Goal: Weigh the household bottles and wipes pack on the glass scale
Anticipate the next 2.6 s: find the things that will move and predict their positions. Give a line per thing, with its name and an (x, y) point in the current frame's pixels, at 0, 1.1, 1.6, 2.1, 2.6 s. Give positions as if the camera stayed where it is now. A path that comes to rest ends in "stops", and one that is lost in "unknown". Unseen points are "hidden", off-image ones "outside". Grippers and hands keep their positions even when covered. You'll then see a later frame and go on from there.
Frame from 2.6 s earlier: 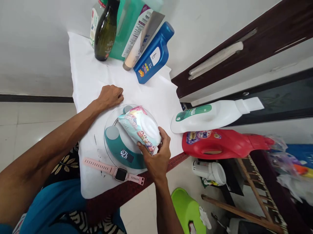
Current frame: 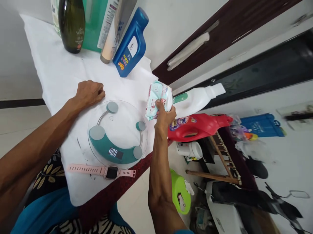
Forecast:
blue plastic bottle: (131, 45) (131, 48) (135, 57) (154, 100) (149, 118)

